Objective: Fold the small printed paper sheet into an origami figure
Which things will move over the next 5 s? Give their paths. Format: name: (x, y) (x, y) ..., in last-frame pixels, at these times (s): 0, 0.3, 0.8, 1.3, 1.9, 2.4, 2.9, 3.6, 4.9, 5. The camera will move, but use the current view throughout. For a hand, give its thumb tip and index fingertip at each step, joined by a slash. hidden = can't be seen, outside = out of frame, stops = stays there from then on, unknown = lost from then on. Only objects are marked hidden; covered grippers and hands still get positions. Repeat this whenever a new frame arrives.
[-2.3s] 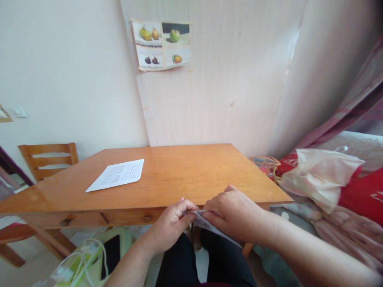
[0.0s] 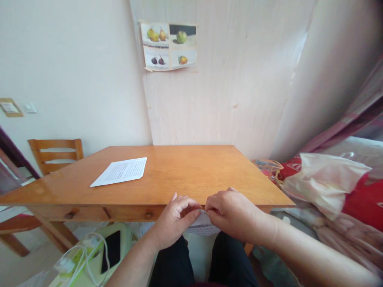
small folded printed paper: (202, 223) (199, 207) (197, 203) (199, 214) (199, 207) (198, 188) (208, 186) stops
left hand: (201, 212)/(200, 213) (193, 195)/(193, 202) (190, 194)/(191, 198) (195, 201)/(194, 206) (199, 194)/(197, 197) (198, 185)/(196, 182) (201, 185)/(205, 185) (202, 189)/(207, 191) (202, 189)/(203, 192) (202, 189)/(203, 192)
right hand: (212, 211)/(212, 217) (216, 180)/(212, 177) (204, 195)/(203, 202) (203, 202)/(206, 209) (206, 187)/(208, 192) (213, 174)/(214, 177) (222, 180)/(222, 182) (215, 186)/(213, 189) (212, 192)/(211, 194) (212, 192)/(210, 194)

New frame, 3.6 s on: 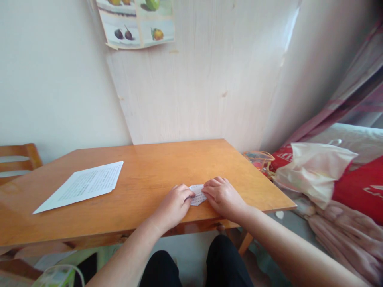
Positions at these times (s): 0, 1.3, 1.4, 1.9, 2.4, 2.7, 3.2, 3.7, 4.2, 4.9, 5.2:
left hand: (190, 199)/(197, 200) (190, 200)/(192, 204) (190, 200)/(191, 204) (190, 203)/(190, 204) (188, 199)/(188, 205) (187, 200)/(187, 205) (187, 197)/(189, 202) (188, 196)/(190, 201) (186, 196)/(189, 201) (182, 206)/(186, 204) (184, 201)/(187, 203)
right hand: (206, 193)/(204, 197) (203, 202)/(202, 203) (202, 202)/(201, 204) (203, 198)/(202, 204) (202, 195)/(203, 200) (203, 196)/(203, 200) (203, 196)/(204, 200) (204, 194)/(204, 196) (201, 195)/(204, 198) (202, 201)/(203, 206) (202, 198)/(204, 203)

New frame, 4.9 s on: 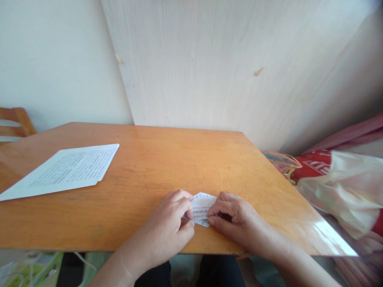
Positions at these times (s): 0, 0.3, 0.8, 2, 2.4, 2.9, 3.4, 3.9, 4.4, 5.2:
left hand: (185, 222)/(191, 223) (189, 216)/(192, 222) (183, 219)/(188, 222) (188, 211)/(196, 204) (189, 210)/(195, 209) (179, 207)/(178, 217) (200, 233)/(204, 213) (190, 240)/(193, 216) (196, 228)/(216, 216) (193, 229)/(215, 219)
right hand: (213, 219)/(215, 228) (213, 214)/(216, 223) (213, 211)/(215, 218) (213, 211)/(215, 215) (214, 212)/(214, 215) (212, 211)/(214, 212) (211, 210)/(214, 212) (212, 210)/(213, 213) (213, 210)/(214, 213) (216, 210)/(215, 206)

